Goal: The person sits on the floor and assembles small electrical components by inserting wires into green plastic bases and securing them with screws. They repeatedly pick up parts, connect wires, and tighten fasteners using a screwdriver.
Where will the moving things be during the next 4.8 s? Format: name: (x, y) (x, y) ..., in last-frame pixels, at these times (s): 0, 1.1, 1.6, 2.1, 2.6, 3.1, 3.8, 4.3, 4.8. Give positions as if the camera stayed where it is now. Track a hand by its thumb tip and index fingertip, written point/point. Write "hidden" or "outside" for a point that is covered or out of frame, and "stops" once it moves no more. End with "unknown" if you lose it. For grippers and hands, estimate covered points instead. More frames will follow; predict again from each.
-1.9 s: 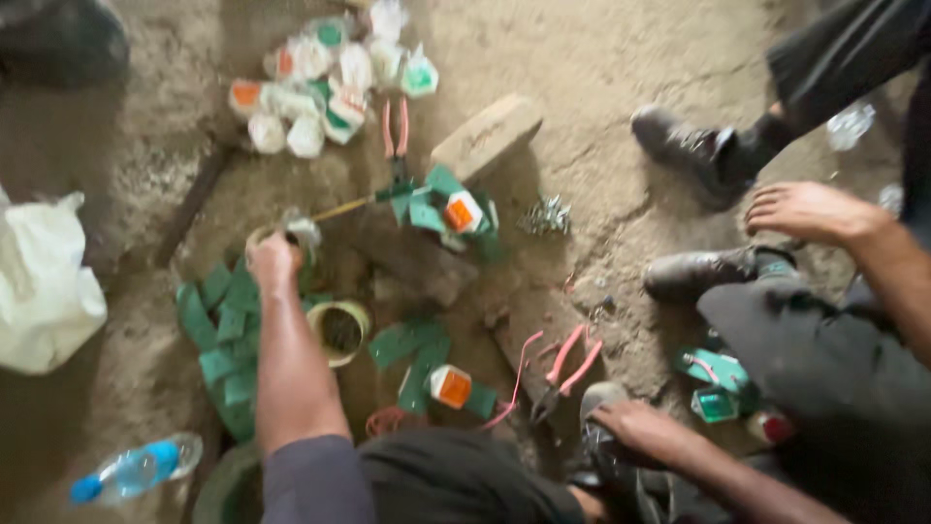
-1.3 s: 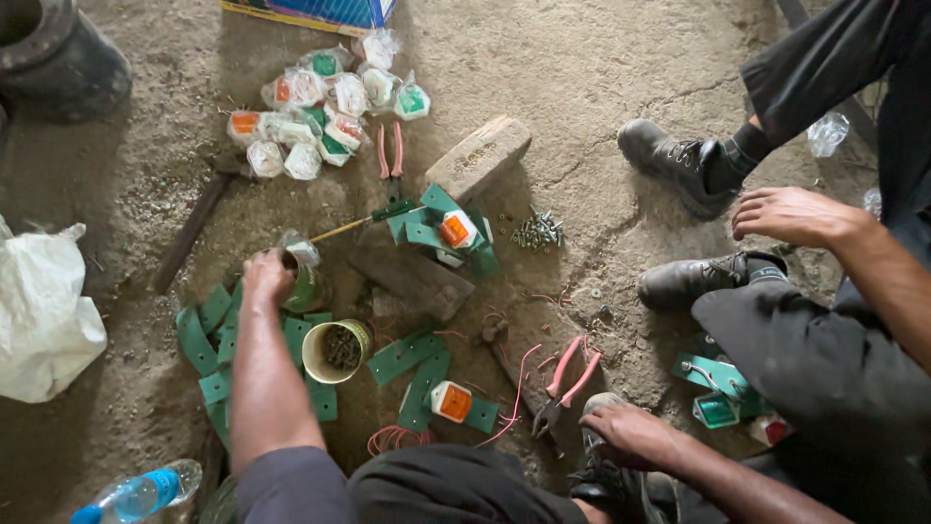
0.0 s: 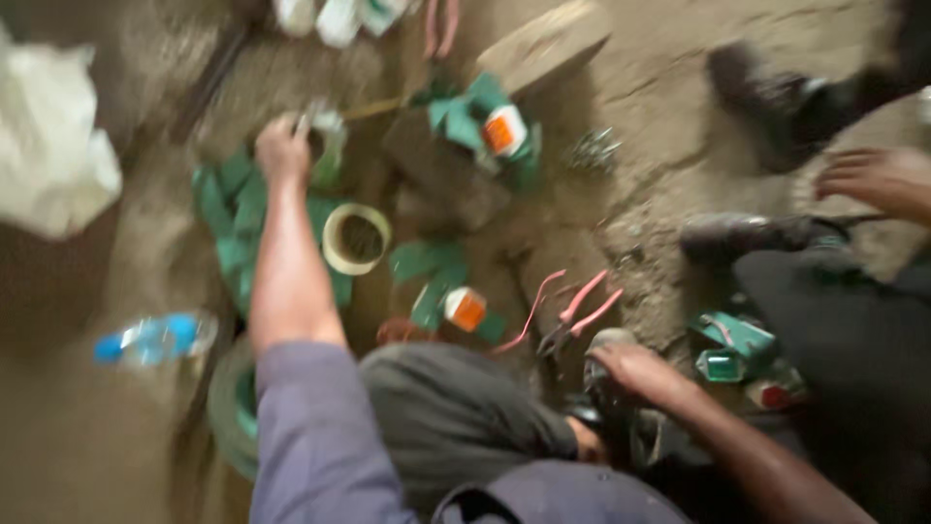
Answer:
small metal washers: hidden (295, 150) (289, 152) (331, 148) (568, 274) hidden hidden hidden hidden
small metal screw: hidden hidden hidden hidden hidden hidden hidden (601, 158) (576, 180)
left hand: (309, 102)/(300, 102) (295, 133)/(293, 121) (289, 133)/(281, 119) (320, 128)/(317, 108) (563, 274)/(583, 250) (555, 239)/(552, 225) (572, 258)/(565, 247) (573, 255)/(566, 245) (550, 230)/(545, 216)
right hand: (601, 381)/(589, 357) (600, 383)/(583, 351) (592, 382)/(583, 349) (583, 373)/(573, 347) (567, 259)/(552, 255) (587, 207)/(586, 210) (595, 162)/(596, 163) (583, 159)/(589, 163) (574, 181)/(572, 186)

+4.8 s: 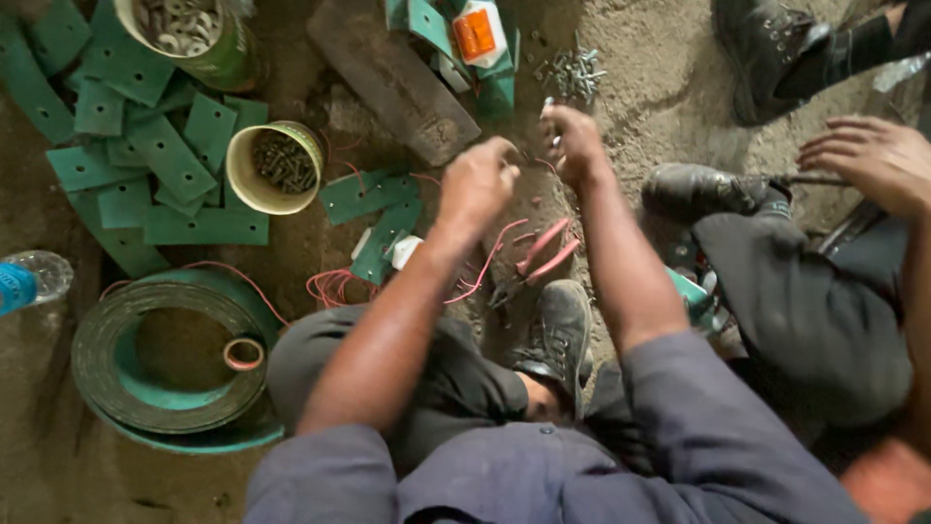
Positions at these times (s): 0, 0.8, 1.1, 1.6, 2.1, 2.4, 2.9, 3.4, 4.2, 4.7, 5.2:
green lamp on green strip with wire: (367, 194) (367, 194) (367, 194) (367, 194) (367, 194) (367, 194) (390, 187) (389, 189) (523, 271) (528, 272) (555, 298)
small metal washers: hidden (553, 202) (559, 223) hidden hidden hidden hidden (381, 58) hidden hidden hidden
small metal screw: (548, 106) (544, 212) (554, 207) (551, 217) hidden hidden hidden hidden hidden hidden (533, 189)
left hand: (518, 168)/(513, 150) (543, 200)/(551, 189) (544, 228)/(555, 220) (542, 225)/(553, 204) (353, 80)/(358, 97) (341, 76)/(344, 104) (389, 69)/(389, 64) (391, 67)/(389, 42) (494, 184)/(496, 163) (512, 198)/(518, 176) (521, 207)/(524, 181)
right hand: (546, 107)/(543, 113) (558, 214)/(554, 205) (562, 209)/(558, 201) (559, 213)/(552, 211) (406, 184)/(406, 203) (382, 160)/(382, 177) (369, 152)/(382, 170) (380, 165)/(397, 178) (508, 193)/(504, 180) (567, 182)/(555, 168) (551, 191)/(545, 175)

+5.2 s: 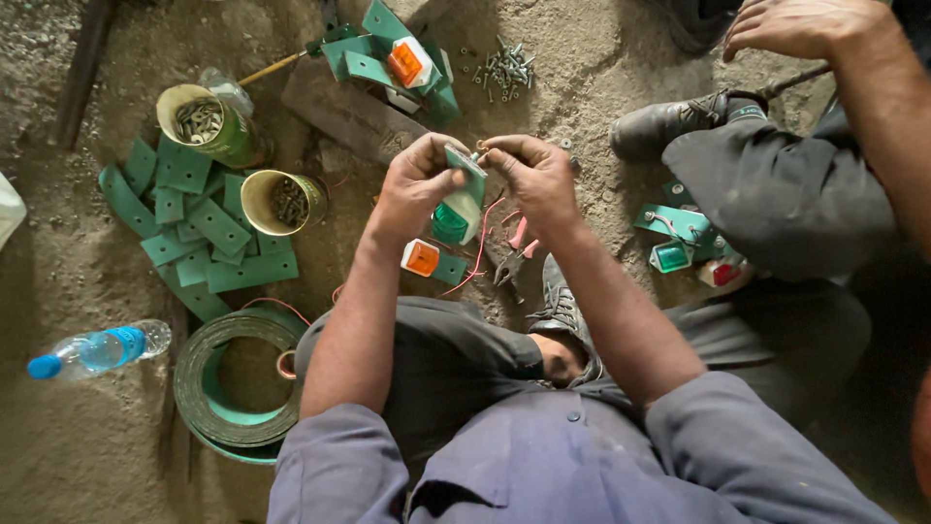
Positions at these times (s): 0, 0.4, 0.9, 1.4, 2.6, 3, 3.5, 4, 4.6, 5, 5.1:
green lamp on green strip with wire: (458, 201) (460, 195) (461, 181) (454, 191) (455, 210) (463, 206) (464, 212) (466, 210) (457, 207) (449, 205) (449, 210)
left hand: (465, 173)/(463, 153) (464, 176)/(459, 156) (456, 151)/(451, 137) (457, 156)/(453, 137) (475, 180)/(474, 173) (479, 174)/(481, 167) (484, 175)/(486, 170) (478, 168)/(487, 149) (464, 162)/(467, 133) (460, 164)/(462, 132) (459, 166)/(460, 135)
right hand: (492, 155)/(484, 146) (483, 172)/(477, 161) (532, 112)/(517, 108) (524, 68)/(513, 60) (498, 193)/(487, 184) (504, 169)/(496, 166) (500, 162)/(492, 160) (501, 167)/(491, 157) (513, 131)/(501, 177) (485, 161)/(491, 164) (481, 165)/(489, 179)

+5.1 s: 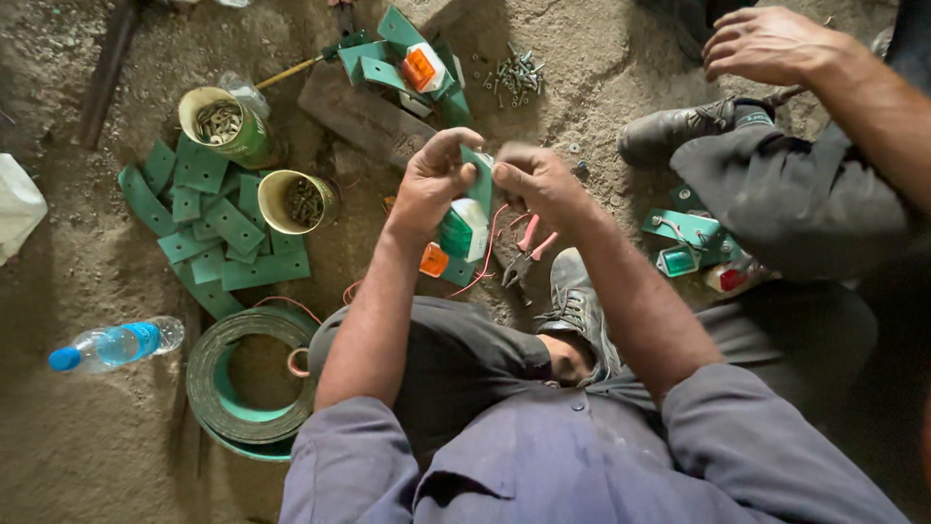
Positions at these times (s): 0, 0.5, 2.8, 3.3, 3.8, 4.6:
green lamp on green strip with wire: (465, 211) (476, 214) (714, 284) stops
green lamp on green strip with wire: hidden hidden (405, 265) (405, 265) (429, 229) (470, 251)
orange lamp on green strip with wire: (439, 263) (439, 263) (439, 263) (439, 263) (436, 247) (432, 228)
left hand: (472, 169)/(474, 140) (484, 185)/(483, 154) unknown
right hand: (495, 168)/(501, 182) (487, 213)/(493, 177) unknown

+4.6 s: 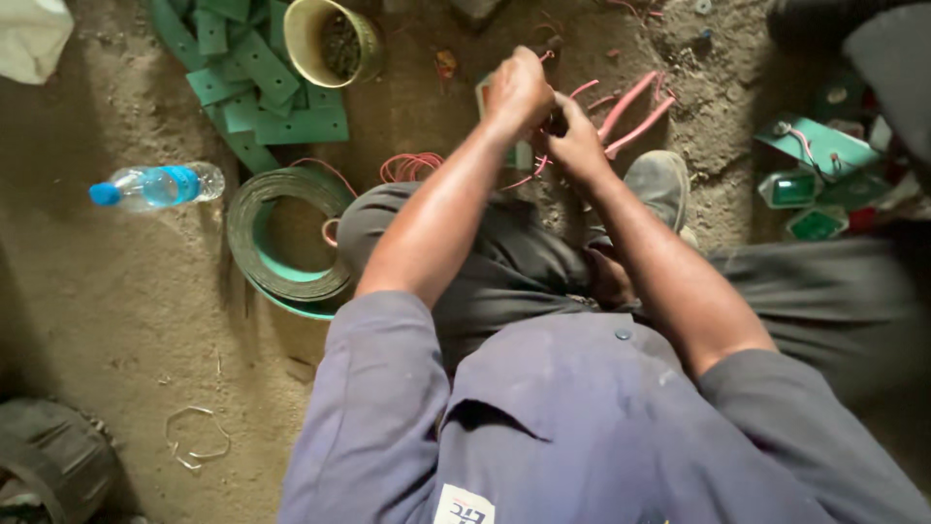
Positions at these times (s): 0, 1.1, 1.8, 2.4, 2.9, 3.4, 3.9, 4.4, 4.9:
small metal screw: hidden hidden hidden hidden outside (655, 11) (618, 52) (609, 73) (611, 60)
left hand: (540, 83)/(529, 73) outside outside outside outside outside outside outside outside
right hand: (529, 132)/(540, 95) outside outside outside outside outside/(657, 4) (633, 45)/(627, 47) (621, 67)/(615, 70) (621, 60)/(617, 59)

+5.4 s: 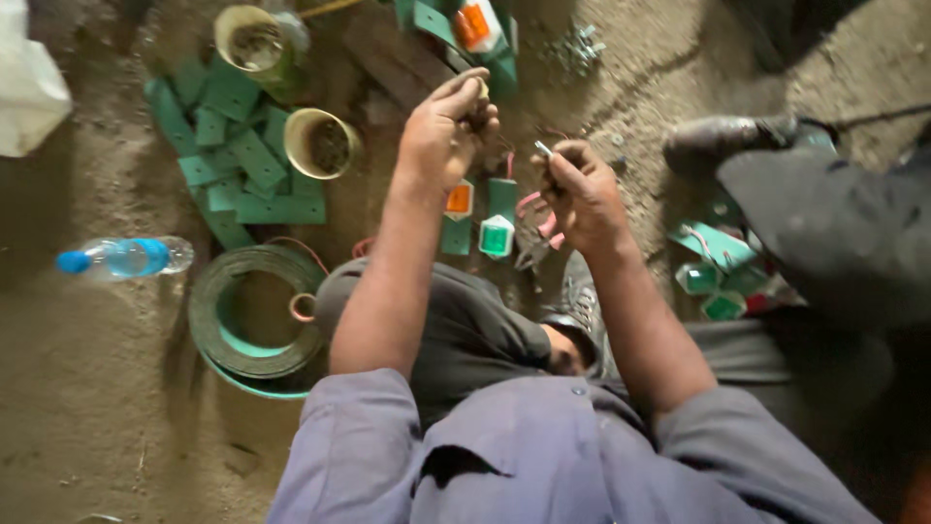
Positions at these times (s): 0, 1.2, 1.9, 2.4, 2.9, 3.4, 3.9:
small metal screw: (543, 148) (542, 174) (544, 177) (546, 173) (558, 153) hidden hidden
small metal washers: (482, 87) (542, 148) (548, 151) (537, 155) hidden hidden hidden
left hand: (469, 81)/(480, 72) (539, 139)/(545, 142) (543, 142)/(551, 145) (534, 145)/(538, 140) (558, 165)/(556, 146) (566, 187)/(570, 173) (511, 137)/(511, 123)
right hand: (558, 159)/(559, 155) (541, 183)/(551, 179) (534, 188)/(548, 171) (547, 179)/(555, 173) (569, 161)/(562, 161) (569, 164)/(533, 164) (499, 201)/(516, 194)

